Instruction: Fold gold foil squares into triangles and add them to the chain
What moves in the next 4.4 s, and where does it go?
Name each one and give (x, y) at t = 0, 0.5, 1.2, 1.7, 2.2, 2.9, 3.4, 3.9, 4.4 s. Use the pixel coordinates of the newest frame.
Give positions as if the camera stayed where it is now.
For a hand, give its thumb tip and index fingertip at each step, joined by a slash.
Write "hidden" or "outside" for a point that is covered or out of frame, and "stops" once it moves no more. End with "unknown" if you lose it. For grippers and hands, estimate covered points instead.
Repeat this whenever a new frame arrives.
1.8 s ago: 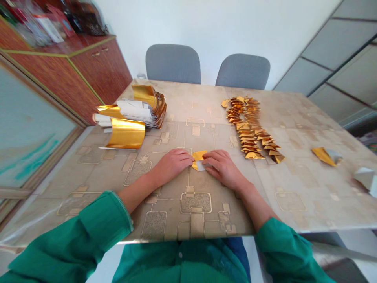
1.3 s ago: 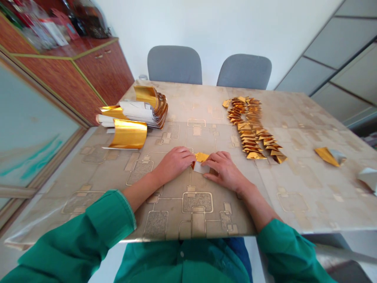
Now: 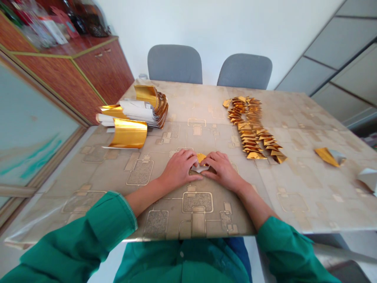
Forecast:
left hand: (202, 179)/(196, 167) (197, 173)/(197, 169) (197, 168)/(195, 169) (198, 169)/(195, 170) (198, 168)/(196, 168) (199, 169)/(199, 168) (202, 171)/(201, 170) (196, 175)/(198, 172) (198, 166)/(198, 166)
right hand: (200, 173)/(199, 166) (206, 173)/(204, 170) (204, 167)/(207, 168) (203, 166)/(207, 169) (204, 166)/(207, 167) (205, 167)/(206, 167) (204, 166)/(206, 167) (207, 166)/(206, 167) (214, 162)/(207, 162)

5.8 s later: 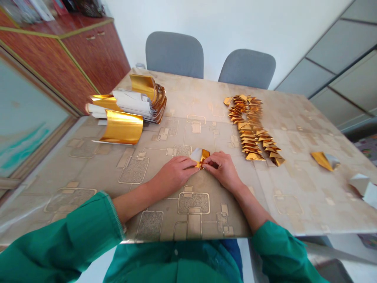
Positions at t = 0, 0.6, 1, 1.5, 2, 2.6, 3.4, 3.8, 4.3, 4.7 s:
left hand: (195, 173)/(201, 171) (193, 175)/(201, 171) (193, 175)/(201, 171) (194, 174)/(202, 171) (195, 174)/(202, 171) (192, 166)/(195, 166) (192, 166)/(194, 166) (194, 166)/(192, 166) (194, 165)/(193, 164) (192, 163)/(192, 162)
right hand: (202, 164)/(204, 166) (201, 164)/(204, 166) (201, 163)/(206, 163) (209, 161)/(213, 152) (208, 163)/(211, 152) (203, 169)/(199, 166) (198, 165)/(201, 165) (196, 166)/(201, 165) (203, 162)/(202, 161) (204, 163)/(200, 160)

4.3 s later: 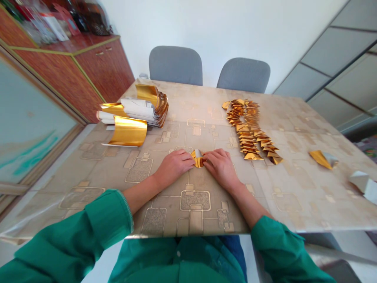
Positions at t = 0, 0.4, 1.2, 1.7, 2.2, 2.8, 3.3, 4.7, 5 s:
left hand: (195, 165)/(194, 164) (193, 163)/(194, 163) (193, 166)/(194, 165) (187, 166)/(193, 164) (181, 163)/(189, 161) (178, 161)/(193, 163) (192, 164)/(195, 162) (189, 155)/(189, 154) (189, 155)/(190, 153)
right hand: (203, 162)/(202, 162) (204, 163)/(201, 161) (202, 164)/(201, 160) (196, 164)/(203, 159) (197, 164)/(202, 159) (197, 164)/(202, 159) (196, 165)/(202, 159) (204, 153)/(205, 157) (202, 153)/(203, 154)

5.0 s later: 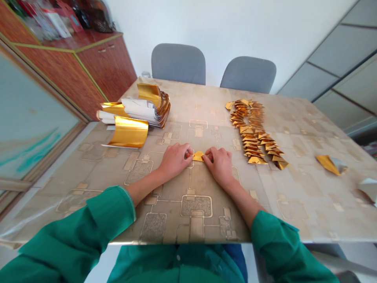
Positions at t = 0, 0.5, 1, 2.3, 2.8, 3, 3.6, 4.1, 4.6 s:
left hand: (191, 157)/(192, 156) (198, 161)/(202, 160) (196, 163)/(202, 161) (193, 167)/(202, 160) (191, 164)/(199, 160) (193, 161)/(198, 157) (195, 159)/(196, 159) (196, 163)/(199, 163) (195, 159)/(198, 153)
right hand: (204, 156)/(206, 156) (204, 156)/(207, 158) (203, 157)/(203, 155) (203, 159)/(202, 159) (204, 160)/(201, 158) (200, 162)/(200, 157) (200, 159)/(199, 161) (199, 161)/(198, 163) (205, 159)/(204, 162)

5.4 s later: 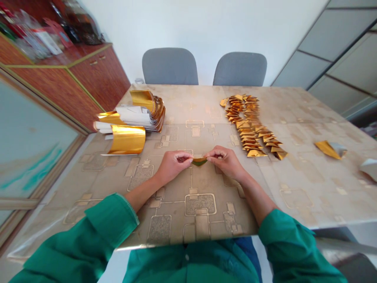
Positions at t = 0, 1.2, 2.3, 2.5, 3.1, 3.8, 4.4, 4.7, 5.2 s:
left hand: (192, 160)/(194, 160) (190, 157)/(193, 155) (191, 159)/(192, 156) (194, 161)/(195, 155) (193, 161)/(196, 152) (194, 157)/(199, 149) (198, 160)/(204, 151) (199, 157)/(205, 151) (200, 157)/(205, 154)
right hand: (207, 158)/(205, 159) (208, 155)/(203, 153) (206, 158)/(202, 159) (208, 159)/(203, 159) (199, 161)/(198, 159) (199, 160)/(197, 157) (203, 158)/(201, 156) (206, 158)/(203, 156) (208, 157)/(206, 157)

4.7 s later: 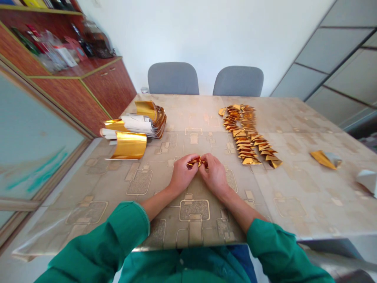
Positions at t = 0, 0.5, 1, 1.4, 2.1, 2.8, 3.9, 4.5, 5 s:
folded gold foil piece: (199, 162) (200, 162) (202, 161) (201, 162) (201, 162) (206, 157) (280, 168) (278, 167) (272, 167)
right hand: (203, 164)/(200, 163) (205, 163)/(203, 164) (208, 162)/(205, 162) (207, 163)/(204, 163) (205, 163)/(204, 164) (215, 157)/(214, 156) (285, 169)/(285, 168) (286, 167)/(285, 166) (280, 170)/(280, 165)

